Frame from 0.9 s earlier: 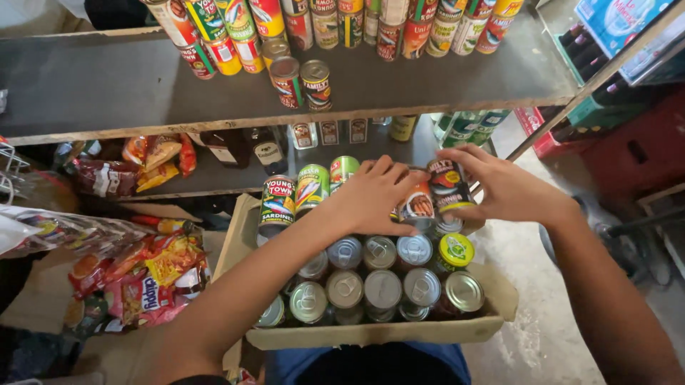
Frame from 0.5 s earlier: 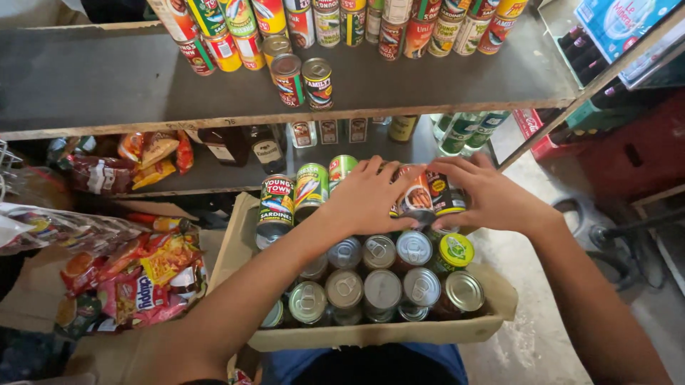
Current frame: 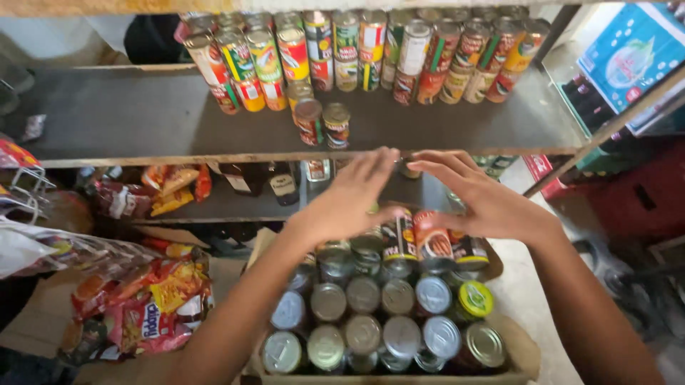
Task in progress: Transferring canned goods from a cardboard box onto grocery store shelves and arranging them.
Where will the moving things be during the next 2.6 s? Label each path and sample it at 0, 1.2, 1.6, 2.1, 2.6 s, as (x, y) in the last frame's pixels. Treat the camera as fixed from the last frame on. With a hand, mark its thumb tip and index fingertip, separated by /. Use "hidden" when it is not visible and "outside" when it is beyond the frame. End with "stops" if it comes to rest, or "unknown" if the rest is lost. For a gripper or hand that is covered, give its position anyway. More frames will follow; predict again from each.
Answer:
black Family's sardines can: (337, 125) (350, 214) (304, 268) (300, 287) (297, 284)
left hand: (401, 213)/(390, 150) (340, 241)/(332, 175) (301, 292)/(282, 226) (310, 325)/(286, 261) (310, 208)/(286, 147)
right hand: (423, 228)/(409, 166) (344, 207)/(350, 176) (331, 321)/(299, 251) (322, 322)/(298, 266) (343, 208)/(325, 178)

